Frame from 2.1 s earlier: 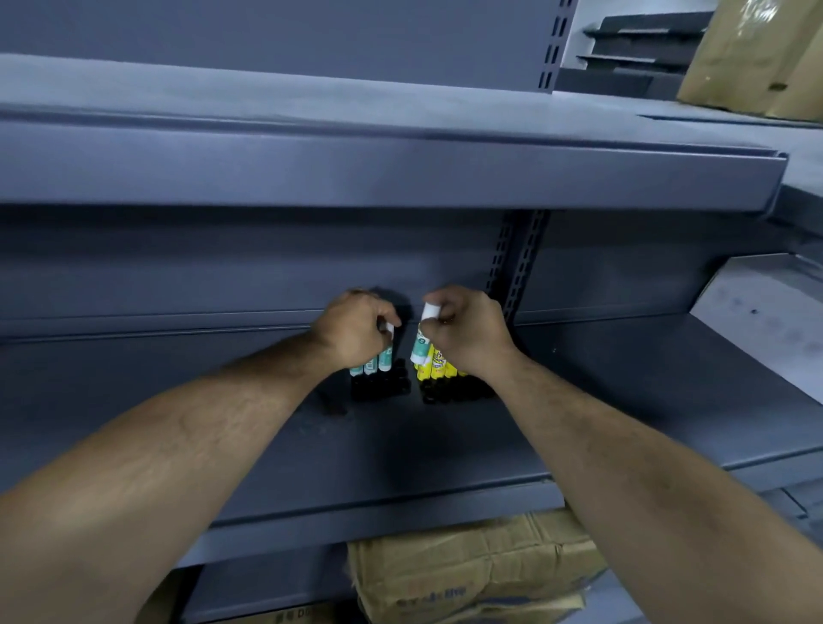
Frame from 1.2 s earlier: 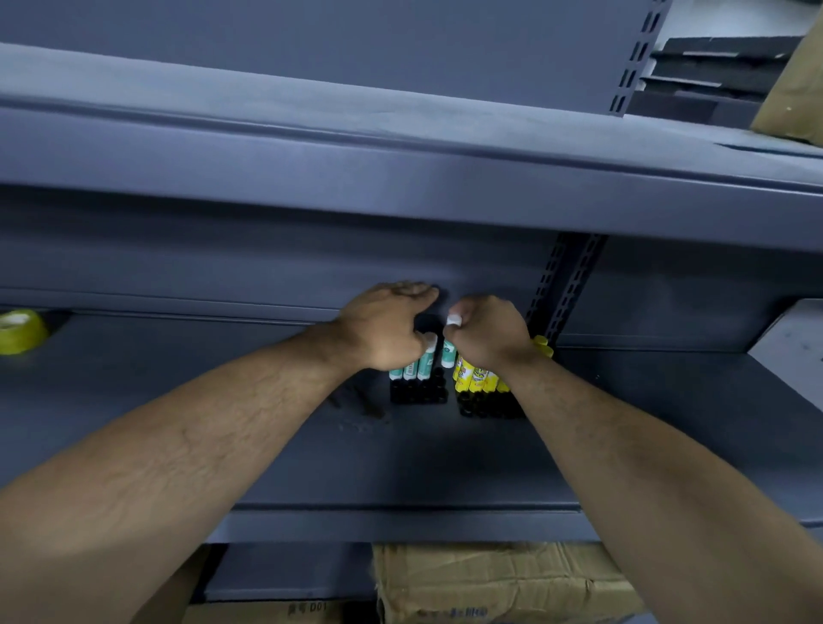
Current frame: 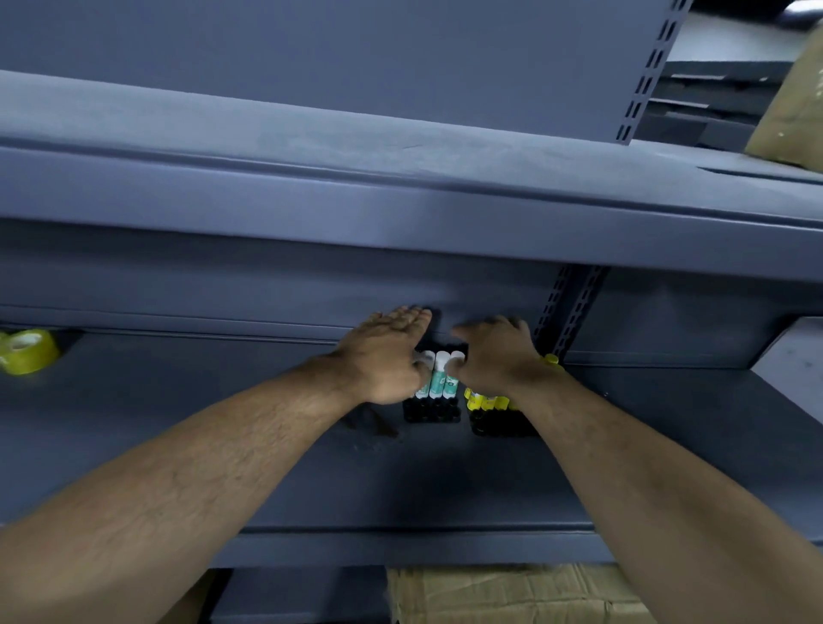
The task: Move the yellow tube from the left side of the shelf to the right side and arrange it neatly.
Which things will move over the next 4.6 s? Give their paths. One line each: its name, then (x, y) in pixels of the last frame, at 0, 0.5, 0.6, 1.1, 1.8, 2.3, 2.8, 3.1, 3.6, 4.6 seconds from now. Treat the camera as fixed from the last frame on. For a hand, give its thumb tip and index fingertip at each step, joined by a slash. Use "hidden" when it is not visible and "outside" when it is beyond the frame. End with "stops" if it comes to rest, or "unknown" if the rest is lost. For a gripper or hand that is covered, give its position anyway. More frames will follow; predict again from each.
left hand: (427, 354)/(425, 302) (343, 382)/(337, 318) (289, 402)/(276, 333) outside unknown
right hand: (451, 359)/(449, 336) (361, 371)/(375, 325) (308, 392)/(320, 340) outside unknown

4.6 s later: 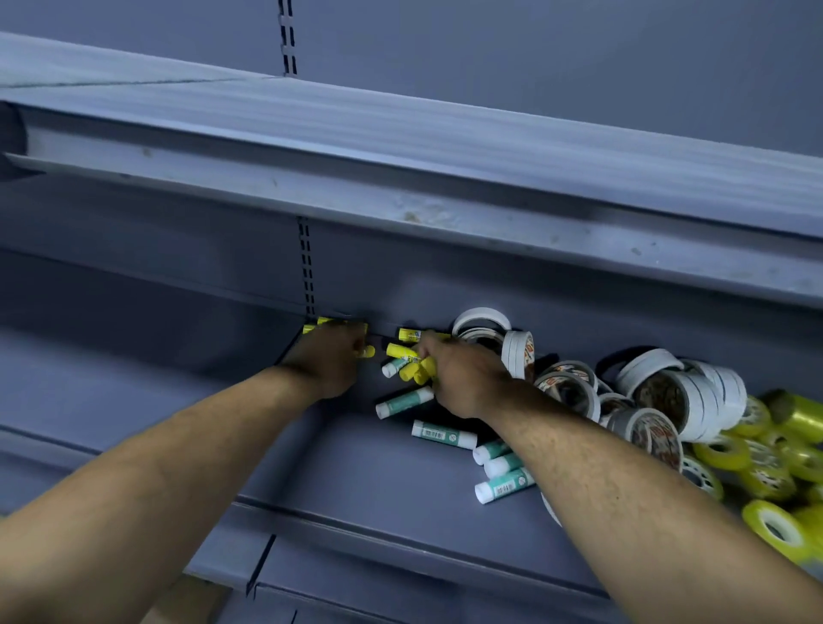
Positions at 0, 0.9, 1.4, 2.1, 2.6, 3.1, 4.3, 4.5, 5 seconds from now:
yellow glue stick: (361, 350) (497, 380) outside hidden hidden hidden outside outside outside
yellow glue stick: (404, 351) (537, 381) outside hidden hidden hidden outside outside outside
left hand: (348, 353)/(355, 352) (505, 346)/(520, 339) outside unknown
right hand: (444, 382)/(423, 353) (530, 369)/(531, 346) outside unknown

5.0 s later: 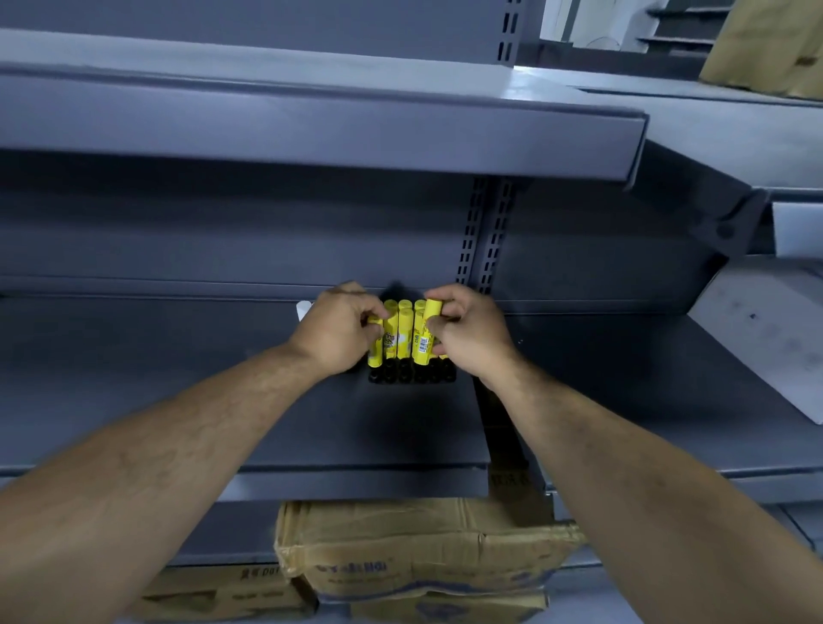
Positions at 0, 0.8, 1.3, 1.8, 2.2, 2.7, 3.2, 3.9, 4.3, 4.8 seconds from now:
yellow glue stick: (375, 342) (368, 350) (359, 349) (355, 352) (355, 352) (355, 352) (355, 352) hidden hidden hidden
yellow glue stick: (427, 332) (406, 331) (391, 338) (383, 347) (382, 347) (377, 348) (384, 341) hidden hidden hidden
left hand: (379, 328)/(385, 316) (379, 335)/(383, 324) (365, 315)/(389, 300) (375, 326)/(387, 264) (368, 333)/(380, 270) (362, 333)/(377, 270) (211, 359)/(197, 293) outside outside outside
right hand: (429, 320)/(422, 293) (409, 319)/(400, 296) (398, 324)/(391, 316) (394, 333)/(386, 330) (392, 327)/(391, 336) (383, 308)/(395, 300) (229, 353)/(241, 311) outside outside outside

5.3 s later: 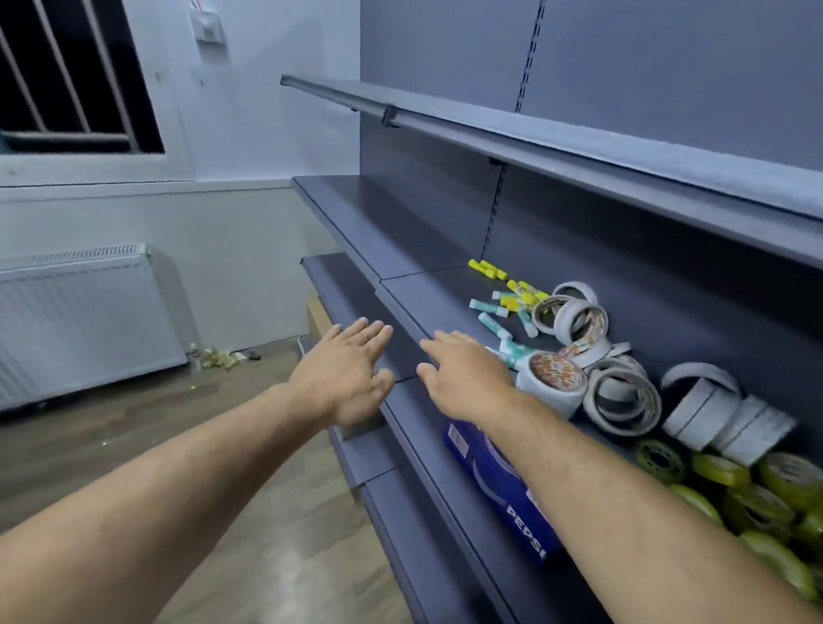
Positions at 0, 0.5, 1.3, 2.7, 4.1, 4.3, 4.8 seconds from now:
teal and white glue stick: (489, 308) (487, 306) (485, 303) (459, 288) (660, 473) outside hidden
teal and white glue stick: (494, 325) (491, 322) (486, 317) (487, 302) (689, 519) outside hidden
left hand: (387, 361)/(387, 318) (422, 288)/(430, 263) (486, 304)/(494, 303) (463, 293)/(468, 273) (664, 472)/(705, 463) outside unknown
right hand: (422, 360)/(422, 338) (464, 306)/(469, 308) (494, 317)/(487, 308) (487, 306)/(489, 295) (693, 510)/(708, 474) outside unknown

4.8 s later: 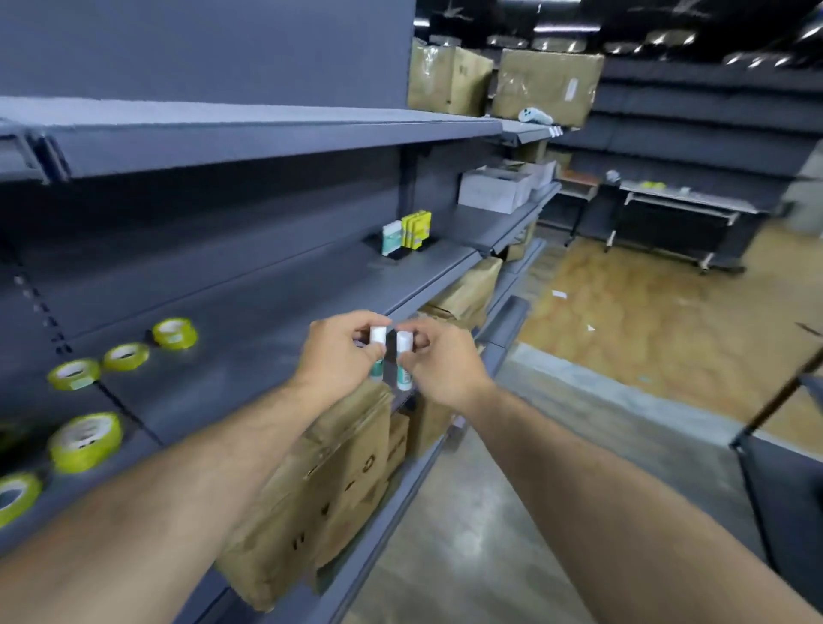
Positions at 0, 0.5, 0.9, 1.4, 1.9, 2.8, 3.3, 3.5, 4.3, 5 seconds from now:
teal and white glue stick: (378, 351) (468, 284) (467, 249) (424, 231) (409, 229) stops
teal and white glue stick: (404, 360) (491, 291) (489, 246) (438, 229) (421, 218) (411, 223) stops
left hand: (372, 352)/(387, 330) (464, 285)/(474, 277) (458, 251)/(464, 242) (410, 230)/(415, 231) (395, 232)/(398, 226) (390, 237)/(393, 234) (387, 237)/(393, 235) (387, 236)/(392, 235) (393, 229)/(390, 220) (377, 248)/(344, 237)
right hand: (405, 356)/(392, 335) (492, 287)/(485, 277) (486, 245)/(479, 239) (435, 229)/(429, 226) (412, 218)/(405, 215) (399, 223)/(392, 219) (398, 230)/(391, 228) (397, 231)/(396, 227) (403, 223)/(396, 226) (373, 242)/(352, 232)

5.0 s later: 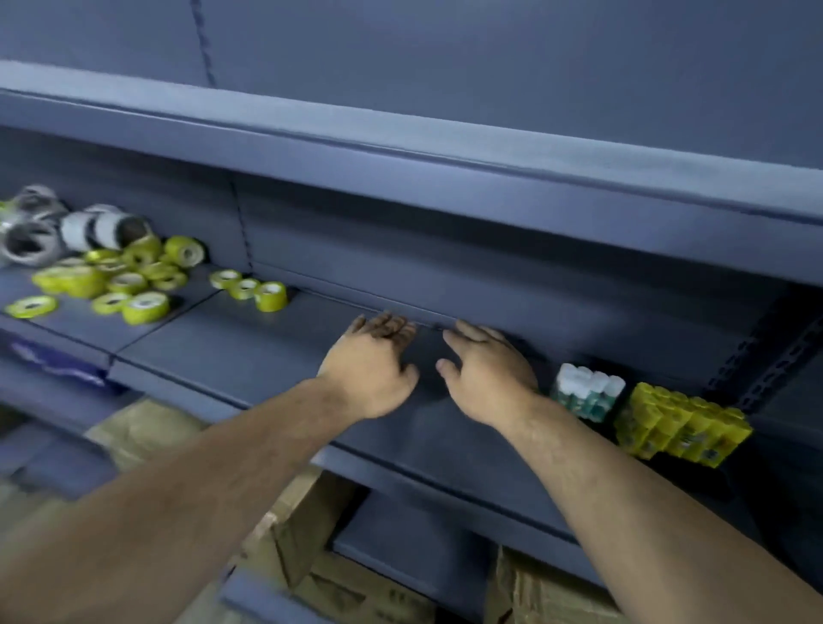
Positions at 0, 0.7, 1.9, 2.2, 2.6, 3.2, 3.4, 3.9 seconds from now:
left hand: (415, 362)/(416, 318) outside outside outside outside outside outside outside
right hand: (444, 355)/(451, 324) (37, 357)/(51, 320) outside outside outside outside outside outside

